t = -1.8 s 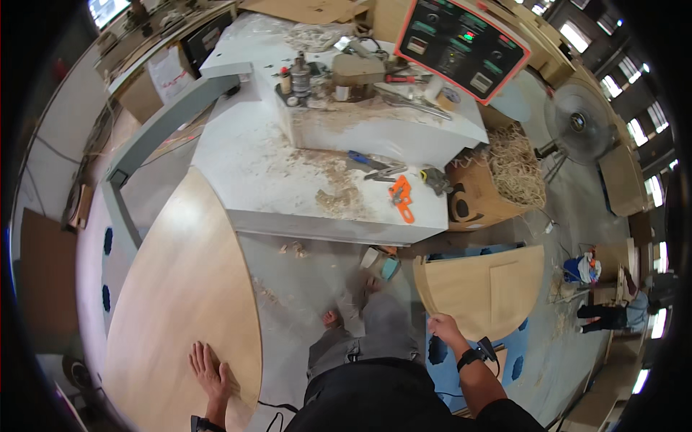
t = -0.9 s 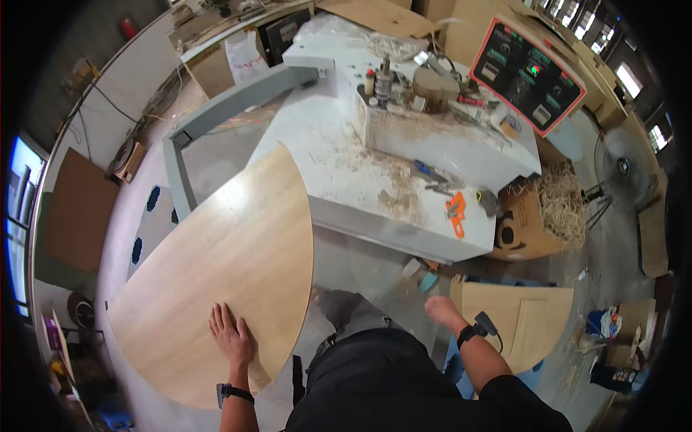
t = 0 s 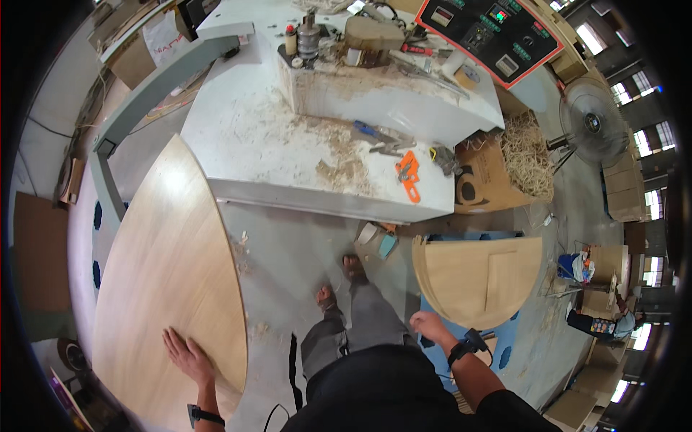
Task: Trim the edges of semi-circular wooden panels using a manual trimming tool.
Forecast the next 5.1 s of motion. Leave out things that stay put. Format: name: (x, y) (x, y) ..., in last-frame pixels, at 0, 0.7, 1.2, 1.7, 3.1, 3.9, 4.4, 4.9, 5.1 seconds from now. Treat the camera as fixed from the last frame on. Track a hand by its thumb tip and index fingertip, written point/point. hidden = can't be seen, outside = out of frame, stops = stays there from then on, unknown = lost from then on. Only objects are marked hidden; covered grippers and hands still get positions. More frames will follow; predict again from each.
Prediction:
large semi-circular wooden panel: (170, 281) (168, 286) (174, 325) (174, 300) (170, 301) (174, 294) (171, 291) (169, 290) (176, 284)
orange edge trimming tool: (409, 175) (404, 178) (411, 186) (411, 235) (332, 309) (332, 309) (335, 310) (344, 316) (364, 315)
left hand: (187, 339)/(169, 329) (212, 347)/(186, 340) (191, 376)/(179, 376) (255, 243)/(247, 234) (324, 319)/(301, 309) (312, 325)/(298, 309) (312, 324)/(297, 311) (312, 324)/(297, 310) (309, 316)/(299, 298)
right hand: (415, 321)/(414, 322) (409, 182)/(405, 167) (420, 184)/(420, 171) (419, 243)/(408, 237) (328, 331)/(336, 310) (323, 328)/(337, 313) (327, 331)/(338, 315) (341, 334)/(347, 325) (359, 331)/(364, 323)

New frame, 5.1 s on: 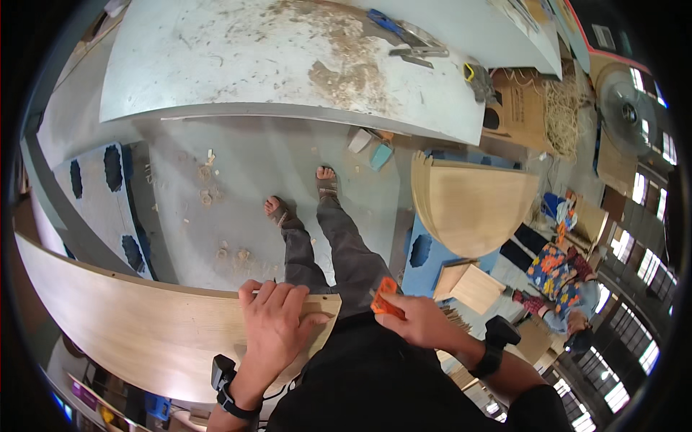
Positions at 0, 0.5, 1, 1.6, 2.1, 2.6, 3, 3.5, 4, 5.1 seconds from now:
large semi-circular wooden panel: (146, 333) (147, 349) hidden hidden hidden hidden hidden hidden hidden hidden
orange edge trimming tool: (385, 299) (378, 300) (370, 278) (426, 308) (444, 319) (457, 327) (471, 329) (469, 330) (467, 327) (460, 327)
left hand: (323, 320)/(308, 301) (316, 315)/(333, 299) (305, 293)/(305, 281) (253, 198)/(251, 187) (266, 201)/(265, 186) (269, 222)/(269, 209) (264, 223)/(263, 211) (270, 240)/(274, 229) (268, 236)/(270, 224) (279, 239)/(272, 226)
right hand: (381, 323)/(382, 303) (382, 322)/(374, 293) (368, 306)/(361, 280) (416, 330)/(407, 303) (417, 361)/(407, 334) (451, 345)/(443, 321) (469, 347)/(460, 322) (467, 346)/(457, 323) (464, 344)/(454, 321) (460, 342)/(449, 319)

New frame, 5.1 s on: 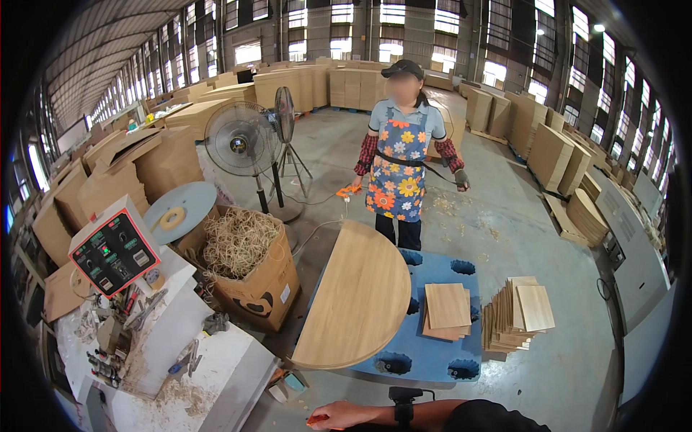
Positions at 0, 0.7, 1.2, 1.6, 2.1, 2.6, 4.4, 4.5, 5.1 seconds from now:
orange edge trimming tool: (318, 419) (315, 417) (317, 415) (318, 413) (319, 411) (318, 412) outside outside outside
right hand: (314, 430)/(313, 423) (311, 428)/(311, 421) (317, 424)/(315, 417) (318, 422)/(318, 417) (315, 422)/(316, 417) (315, 422)/(315, 417) outside outside outside

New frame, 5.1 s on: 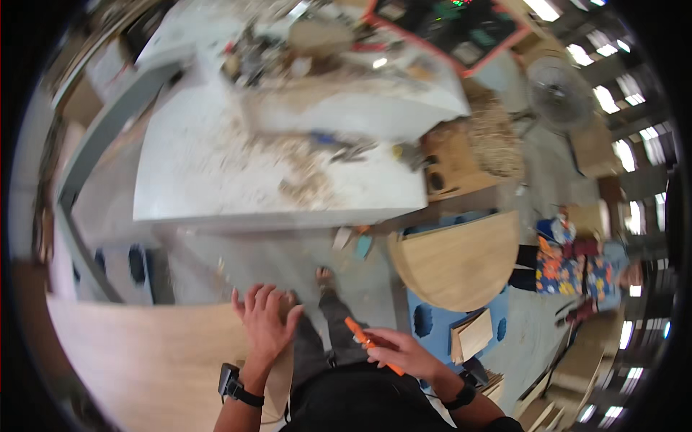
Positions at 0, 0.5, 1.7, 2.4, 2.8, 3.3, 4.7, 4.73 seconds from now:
large semi-circular wooden panel: (162, 362) (185, 366) (177, 363) (177, 361) (180, 363) (180, 360) (166, 352) (166, 350)
orange edge trimming tool: (368, 341) (329, 337) (329, 343) (331, 344) (346, 326) (368, 305) (178, 188) (177, 187)
left hand: (299, 309)/(281, 294) (316, 365)/(288, 342) (321, 375)/(296, 350) (319, 375)/(294, 350) (312, 341)/(307, 339) (308, 331)/(302, 332) (260, 426)/(244, 411) (260, 426)/(245, 411)
right hand: (371, 352)/(363, 334) (338, 356)/(328, 335) (335, 362)/(328, 341) (336, 361)/(329, 346) (344, 332)/(342, 323) (371, 302)/(356, 298) (178, 197)/(183, 189) (176, 196)/(181, 187)

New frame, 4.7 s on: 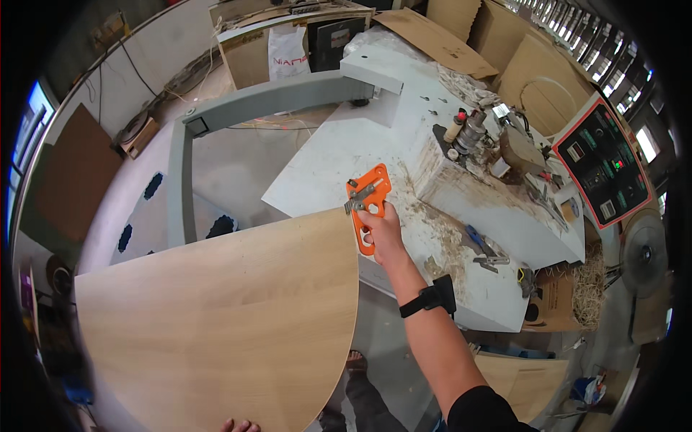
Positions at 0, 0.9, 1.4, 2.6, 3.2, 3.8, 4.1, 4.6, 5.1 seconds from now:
large semi-circular wooden panel: (222, 329) (229, 321) (231, 323) (231, 318) (229, 319) (229, 318) (187, 319) (215, 348) (233, 393)
orange edge trimming tool: (367, 204) (370, 200) (378, 211) (371, 200) (375, 216) (345, 207) (302, 255) (262, 302) (330, 365)
left hand: outside outside outside outside outside outside/(277, 422) (297, 388)/(279, 363) outside outside
right hand: (363, 212)/(368, 207) (363, 210)/(368, 204) (370, 222)/(376, 214) (364, 211)/(370, 204) (366, 228)/(372, 220) (337, 219)/(343, 212) (295, 269)/(303, 259) (259, 315)/(265, 304) (327, 380)/(331, 367)

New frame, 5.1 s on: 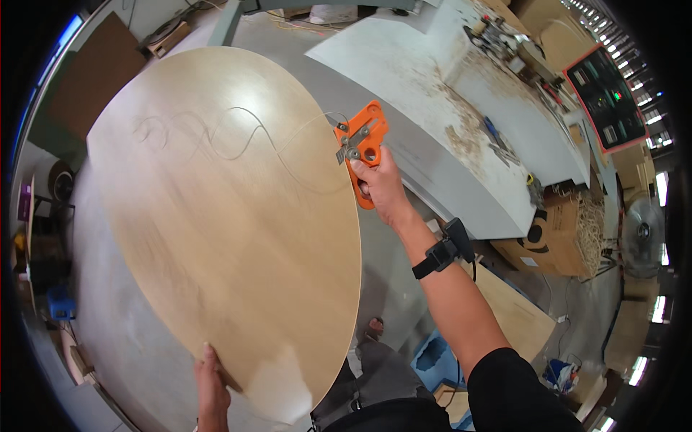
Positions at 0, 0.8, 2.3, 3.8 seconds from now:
large semi-circular wooden panel: (232, 211) (320, 164) (302, 180) (320, 171)
orange edge trimming tool: (362, 146) (404, 354) (502, 276) (475, 242)
left hand: (206, 345)/(217, 341) (327, 241)/(330, 233) (456, 250)/(452, 249) (427, 262)/(414, 257)
right hand: (355, 161)/(361, 154) (398, 366)/(409, 351) (519, 269)/(496, 271) (496, 223)/(489, 234)

